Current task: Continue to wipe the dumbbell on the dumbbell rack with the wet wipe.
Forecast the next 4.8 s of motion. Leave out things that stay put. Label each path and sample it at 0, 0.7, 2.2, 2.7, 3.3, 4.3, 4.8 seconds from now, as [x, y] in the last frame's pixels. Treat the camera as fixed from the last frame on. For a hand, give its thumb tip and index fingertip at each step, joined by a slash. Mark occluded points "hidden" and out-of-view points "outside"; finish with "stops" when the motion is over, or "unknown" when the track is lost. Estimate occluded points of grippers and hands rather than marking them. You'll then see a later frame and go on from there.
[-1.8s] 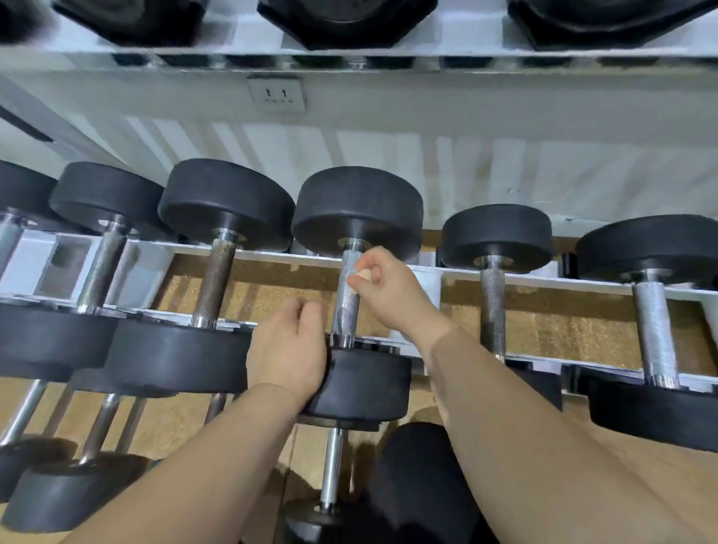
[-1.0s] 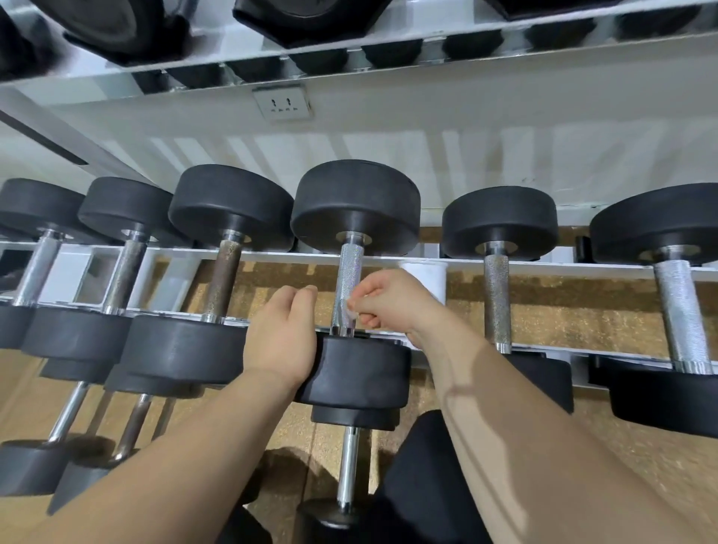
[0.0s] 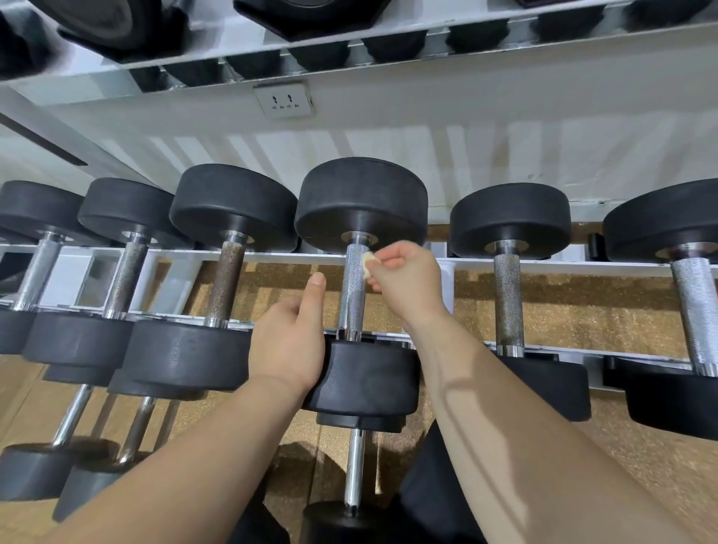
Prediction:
small white wet wipe: [367, 264] [359, 330] [338, 264] [334, 279] [333, 317] [343, 262] [358, 260]
left hand: [312, 272]/[323, 318] [302, 271]/[321, 316] [298, 342]/[298, 322] [302, 343]/[300, 324] [304, 342]/[301, 327] [302, 345]/[304, 325] [300, 346]/[302, 324]
right hand: [370, 262]/[371, 262] [357, 324]/[369, 326] [342, 262]/[337, 259] [340, 282]/[339, 282] [343, 324]/[344, 328] [349, 266]/[348, 267] [358, 264]/[361, 263]

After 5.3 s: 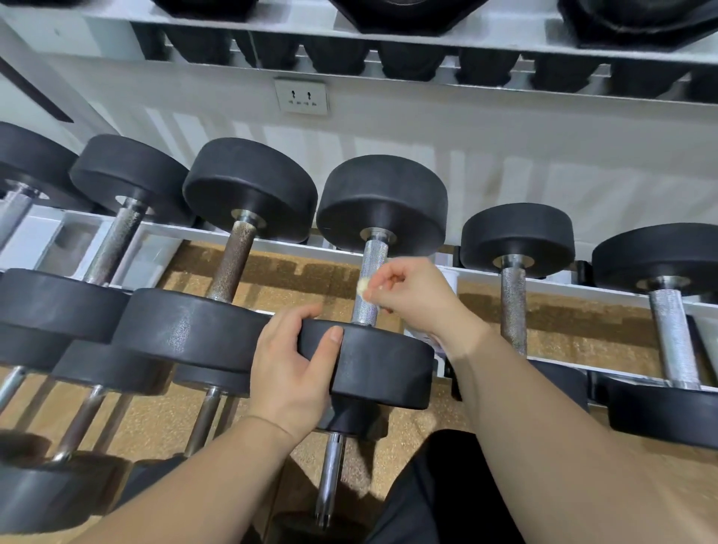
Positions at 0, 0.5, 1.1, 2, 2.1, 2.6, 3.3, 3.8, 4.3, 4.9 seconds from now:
small white wet wipe: [363, 287] [358, 306] [238, 254] [213, 266] [219, 245] [222, 228] [205, 270] [211, 266] [220, 232] [215, 273]
left hand: [332, 326]/[325, 308] [335, 323]/[319, 296] [195, 263]/[170, 272] [184, 278]/[181, 281] [186, 277]/[183, 281] [184, 278]/[186, 275] [186, 274]/[187, 272] [183, 273]/[186, 272] [182, 275]/[185, 275] [184, 276]/[189, 280]
right hand: [361, 293]/[372, 292] [364, 303]/[366, 305] [241, 251]/[240, 246] [217, 265]/[216, 274] [229, 243]/[229, 254] [223, 219]/[228, 233] [214, 265]/[197, 272] [217, 258]/[213, 265] [230, 233]/[220, 235] [222, 281]/[221, 285]

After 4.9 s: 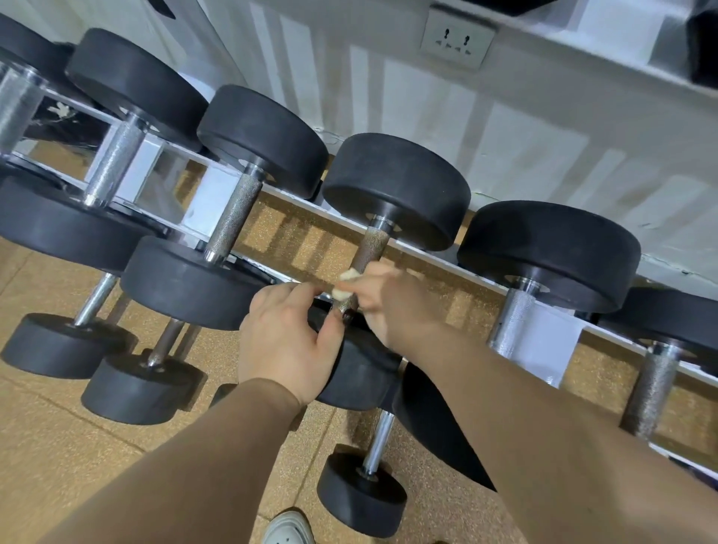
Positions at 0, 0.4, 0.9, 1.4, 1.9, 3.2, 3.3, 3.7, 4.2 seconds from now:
small white wet wipe: [344, 286] [351, 275] [337, 298] [336, 293] [335, 287] [374, 282] [373, 279] [386, 251] [381, 251]
left hand: [333, 310]/[322, 295] [341, 310]/[310, 281] [352, 314]/[307, 279] [354, 312]/[293, 257] [356, 318]/[287, 255] [338, 318]/[315, 298] [339, 318]/[315, 309] [341, 322]/[311, 281] [342, 322]/[311, 277]
right hand: [351, 297]/[349, 300] [350, 290]/[348, 279] [336, 295]/[328, 295] [350, 315]/[332, 306] [345, 287]/[341, 288] [379, 265]/[378, 267] [378, 259]/[373, 264] [385, 254]/[385, 253] [389, 247]/[384, 245]

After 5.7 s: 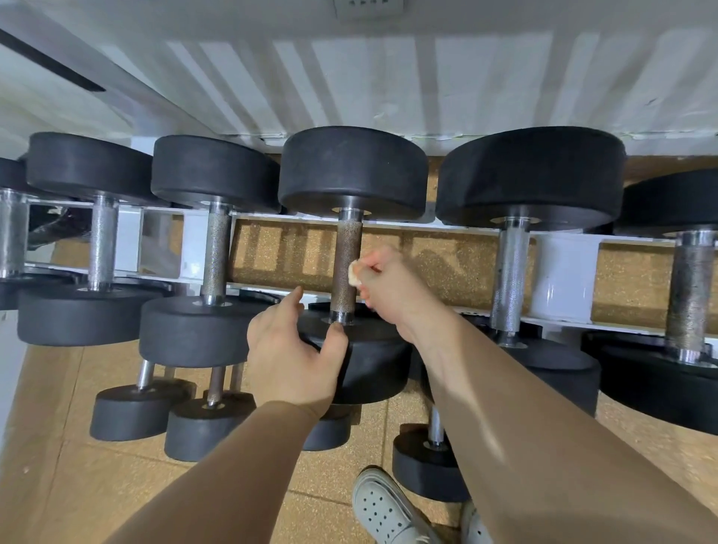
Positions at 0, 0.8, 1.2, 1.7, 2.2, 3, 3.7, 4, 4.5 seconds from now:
small white wet wipe: [355, 274] [344, 255] [334, 274] [340, 246] [337, 235] [329, 251] [322, 278] [328, 266] [330, 265]
left hand: [333, 325]/[300, 290] [333, 323]/[305, 292] [333, 324]/[307, 294] [334, 323]/[309, 298] [333, 323]/[309, 299] [334, 324]/[302, 293] [333, 322]/[292, 289] [327, 347]/[284, 284] [305, 375]/[275, 295]
right hand: [355, 263]/[355, 267] [347, 261]/[345, 249] [328, 274]/[333, 277] [348, 238]/[345, 248] [345, 237]/[334, 236] [347, 248]/[336, 250] [330, 272]/[333, 290] [329, 267]/[326, 264] [342, 266]/[334, 269]

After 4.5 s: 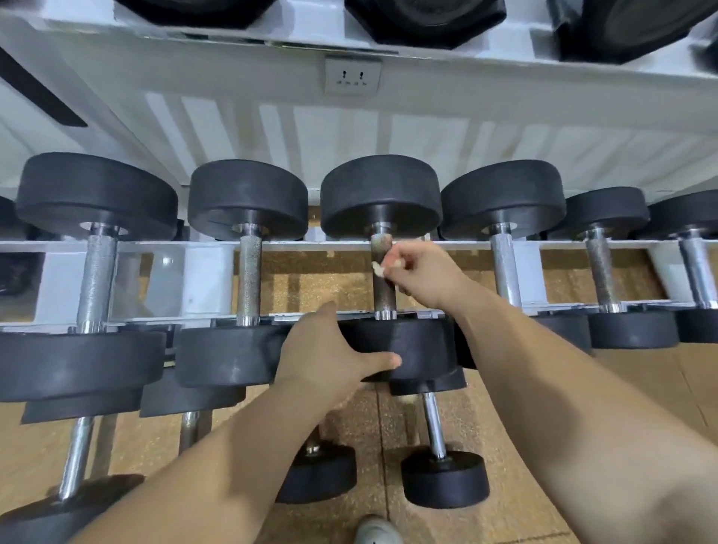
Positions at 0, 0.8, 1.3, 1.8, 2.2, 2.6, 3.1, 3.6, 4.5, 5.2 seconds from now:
small white wet wipe: [378, 269] [371, 269] [287, 281] [246, 256] [235, 263] [235, 281] [235, 289] [230, 283] [241, 291] [242, 286]
left hand: [398, 354]/[336, 299] [397, 358]/[342, 307] [235, 305]/[218, 299] [231, 302]/[220, 293] [233, 304]/[225, 302] stops
right hand: [387, 270]/[385, 270] [379, 263]/[376, 270] [284, 287]/[285, 271] [246, 247]/[244, 243] [241, 261]/[233, 255] [240, 278]/[244, 286] [239, 286]/[228, 282] [236, 278]/[239, 279] [253, 281]/[239, 287] [243, 273]/[241, 275]

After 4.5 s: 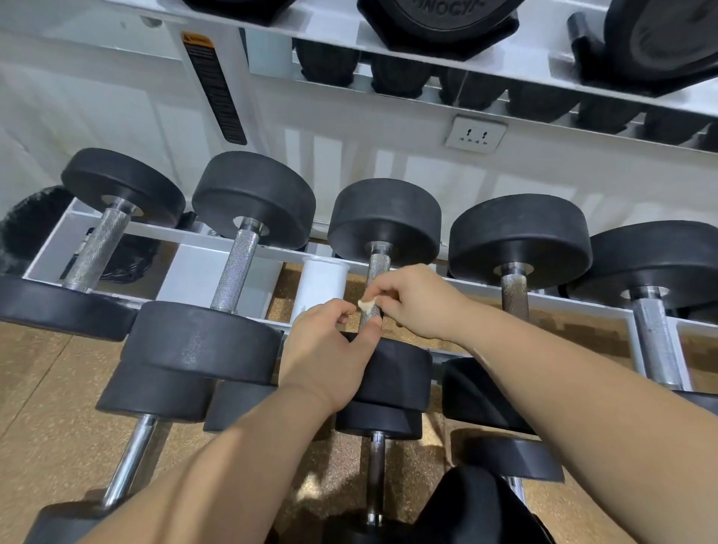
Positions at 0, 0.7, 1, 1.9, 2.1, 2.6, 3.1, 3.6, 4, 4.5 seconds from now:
small white wet wipe: [367, 306] [370, 301] [370, 274] [376, 273] [364, 316] [365, 313] [366, 303] [374, 270] [363, 274] [363, 267]
left hand: [374, 315]/[358, 312] [373, 314]/[357, 312] [373, 316]/[356, 311] [408, 343]/[346, 287] [407, 348]/[341, 282] [406, 345]/[341, 282] [407, 344]/[340, 282] [407, 344]/[338, 282] [403, 341]/[331, 274] [400, 334]/[312, 268]
right hand: [382, 297]/[365, 302] [373, 287]/[370, 290] [370, 261]/[365, 260] [378, 273]/[379, 276] [374, 312]/[381, 317] [366, 305]/[366, 313] [368, 299]/[367, 304] [379, 270]/[378, 273] [371, 277]/[378, 283] [380, 262]/[378, 271]

